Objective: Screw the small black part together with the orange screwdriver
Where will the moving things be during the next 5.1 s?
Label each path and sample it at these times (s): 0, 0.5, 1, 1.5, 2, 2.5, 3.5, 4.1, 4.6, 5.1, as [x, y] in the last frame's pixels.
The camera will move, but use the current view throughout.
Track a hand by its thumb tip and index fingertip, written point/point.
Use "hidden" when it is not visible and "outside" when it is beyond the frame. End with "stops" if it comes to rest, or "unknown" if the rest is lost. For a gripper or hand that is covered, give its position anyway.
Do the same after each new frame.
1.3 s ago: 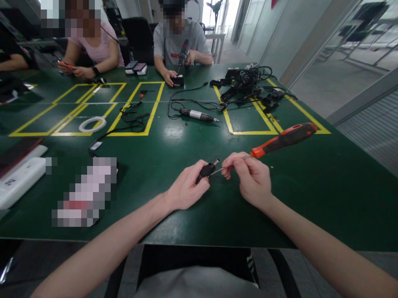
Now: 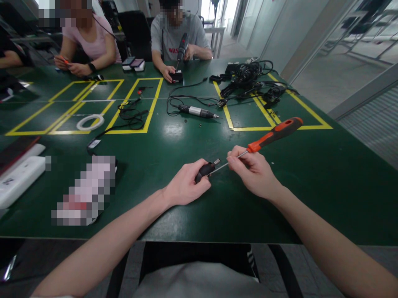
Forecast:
orange and black screwdriver: [261, 143] [263, 150] [257, 148] [264, 148] [259, 145] [238, 150] [228, 150] [249, 152] [240, 152] [240, 155]
small black part: [206, 170] [207, 171] [207, 171] [201, 169] [194, 150] [191, 159] [193, 158] [200, 166] [205, 167] [205, 167]
left hand: [207, 178]/[206, 179] [208, 180]/[205, 182] [205, 179]/[204, 178] [209, 175]/[200, 175] [197, 154]/[198, 152] [200, 165]/[195, 158] [192, 171]/[198, 152] [208, 179]/[206, 168] [186, 170]/[186, 166] [197, 164]/[198, 167]
right hand: [223, 157]/[235, 172] [227, 152]/[235, 172] [218, 158]/[228, 169] [221, 155]/[228, 165] [224, 151]/[230, 161] [218, 160]/[226, 170] [228, 158]/[220, 166] [227, 159]/[230, 167] [222, 158]/[223, 164] [222, 160]/[224, 166]

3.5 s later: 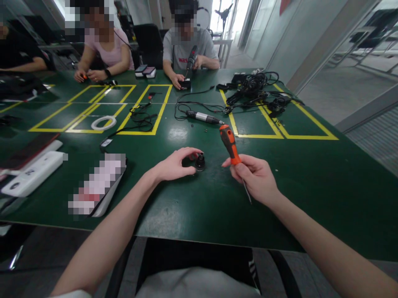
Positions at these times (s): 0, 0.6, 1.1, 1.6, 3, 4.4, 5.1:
orange and black screwdriver: [233, 154] [253, 158] [244, 157] [244, 160] [243, 162] [238, 156] [237, 156]
small black part: [198, 161] [205, 170] [209, 170] stops
left hand: [196, 173]/[203, 156] [211, 182]/[210, 172] [191, 173]/[190, 169] [201, 168]/[202, 170] [209, 180]/[208, 172] stops
right hand: [232, 162]/[224, 169] [232, 163]/[234, 171] [227, 162]/[228, 168] [226, 164]/[228, 169] [226, 165]/[227, 173] [224, 163]/[222, 168] [226, 164]/[221, 167]

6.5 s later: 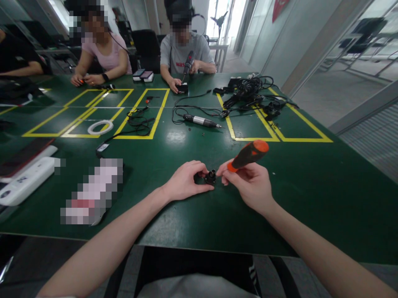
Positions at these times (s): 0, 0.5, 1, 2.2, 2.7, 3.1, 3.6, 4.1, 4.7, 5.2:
orange and black screwdriver: [238, 161] [239, 159] [234, 157] [230, 159] [223, 164] [225, 166] [230, 165] [231, 157] [235, 152] [235, 157]
right hand: [221, 171]/[223, 173] [224, 170]/[225, 171] [225, 171]/[223, 168] [221, 172]/[221, 171] [218, 173]/[213, 178] [213, 175]/[214, 177] [216, 173]/[219, 174] [221, 169]/[219, 168] [222, 165]/[224, 166] [218, 170]/[218, 169]

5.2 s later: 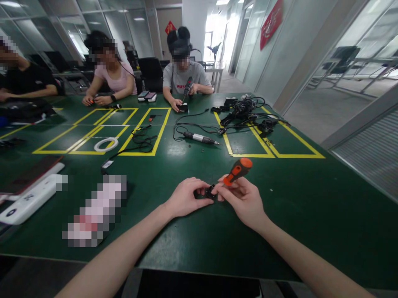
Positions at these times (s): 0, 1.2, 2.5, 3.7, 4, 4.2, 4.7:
orange and black screwdriver: [233, 175] [228, 186] [230, 174] [233, 183] [231, 182] [235, 184] [235, 179]
right hand: [217, 188]/[218, 186] [214, 192]/[217, 196] [220, 186]/[219, 195] [219, 190]/[219, 194] [221, 190]/[218, 195] [219, 191]/[220, 194] [219, 188]/[221, 191]

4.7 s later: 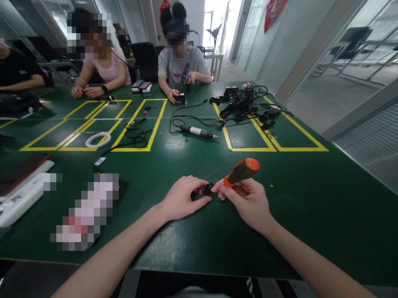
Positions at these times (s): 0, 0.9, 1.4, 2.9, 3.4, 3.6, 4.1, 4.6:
right hand: [217, 186]/[219, 188] [223, 183]/[218, 182] [225, 181]/[217, 183] [223, 183]/[218, 187] [221, 184]/[217, 189] [217, 189]/[217, 188] [217, 188]/[217, 190] [218, 185]/[218, 185]

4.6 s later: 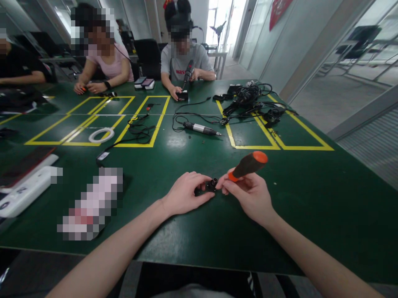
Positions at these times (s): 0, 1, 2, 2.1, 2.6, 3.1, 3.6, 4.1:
orange and black screwdriver: [239, 171] [232, 176] [237, 173] [238, 170] [237, 171] [237, 168] [235, 173] [237, 175]
right hand: [222, 180]/[222, 181] [221, 183]/[221, 194] [227, 179]/[222, 188] [228, 178]/[222, 188] [225, 181]/[220, 187] stops

